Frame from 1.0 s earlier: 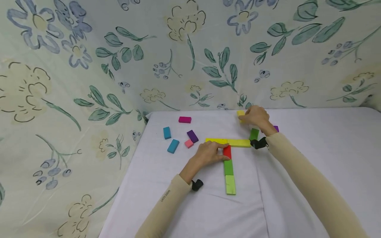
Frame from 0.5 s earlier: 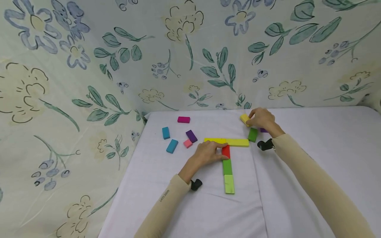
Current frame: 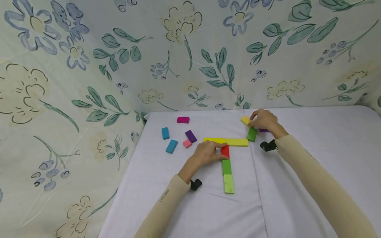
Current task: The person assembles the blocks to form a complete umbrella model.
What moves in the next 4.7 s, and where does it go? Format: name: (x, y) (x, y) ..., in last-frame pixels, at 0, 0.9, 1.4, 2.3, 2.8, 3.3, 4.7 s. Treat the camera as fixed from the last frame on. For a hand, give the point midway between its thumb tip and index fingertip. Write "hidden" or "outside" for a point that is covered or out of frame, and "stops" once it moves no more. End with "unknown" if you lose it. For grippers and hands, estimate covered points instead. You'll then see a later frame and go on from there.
bright purple block: (264, 130) (264, 130) (267, 129) (231, 113) (232, 117) stops
right hand: (254, 123) (255, 123) (271, 130) (238, 114) (238, 117) (237, 117) (192, 131)

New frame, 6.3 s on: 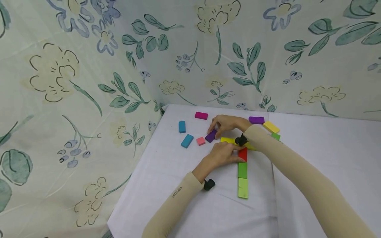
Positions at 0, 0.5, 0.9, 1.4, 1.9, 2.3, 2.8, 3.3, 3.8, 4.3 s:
dark purple block: (211, 136) (229, 117) (238, 117) (240, 119) stops
right hand: (215, 135) (232, 118) (242, 118) (245, 120) stops

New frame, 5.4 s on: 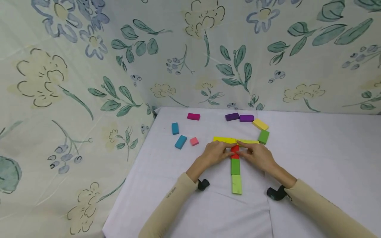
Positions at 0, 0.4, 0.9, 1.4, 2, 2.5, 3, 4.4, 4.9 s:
magenta block: (193, 116) (193, 116) (193, 116) (193, 116) (193, 116) (193, 116) (195, 117) (204, 120) (205, 120)
left hand: (239, 150) (239, 152) (240, 155) (240, 154) (215, 139) (195, 121) (196, 115) (206, 120) (207, 119)

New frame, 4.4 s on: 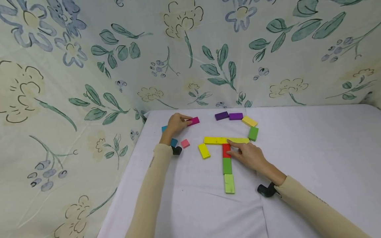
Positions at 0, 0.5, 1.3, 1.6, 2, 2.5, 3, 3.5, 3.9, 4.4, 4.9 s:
magenta block: (193, 121) (195, 121) (202, 122) (206, 121) (208, 120) stops
left hand: (195, 120) (196, 120) (203, 121) (207, 121) (209, 119) (210, 118) (212, 118) (212, 117) (212, 117) (212, 117) (186, 111)

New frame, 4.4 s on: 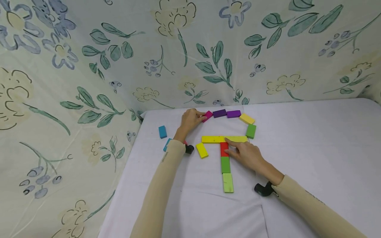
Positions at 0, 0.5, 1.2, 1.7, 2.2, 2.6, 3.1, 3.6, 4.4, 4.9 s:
blue block: (163, 132) (163, 132) (162, 132) (169, 129) (182, 126) (192, 127) (198, 128) stops
left hand: (209, 115) (182, 111) (166, 128) (173, 126) (186, 124) (197, 125) (202, 126) stops

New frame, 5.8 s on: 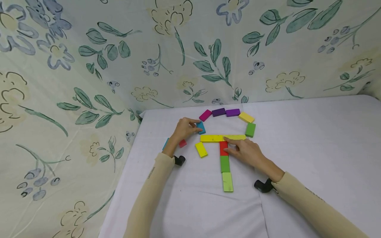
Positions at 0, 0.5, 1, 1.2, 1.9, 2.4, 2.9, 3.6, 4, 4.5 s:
left hand: (204, 126) (205, 126) (204, 128) (204, 134) (206, 138) (207, 138) (220, 155) (224, 167) (223, 167) (204, 148)
right hand: (227, 145) (227, 145) (232, 143) (236, 141) (239, 139) (236, 142) (232, 155) (228, 166) stops

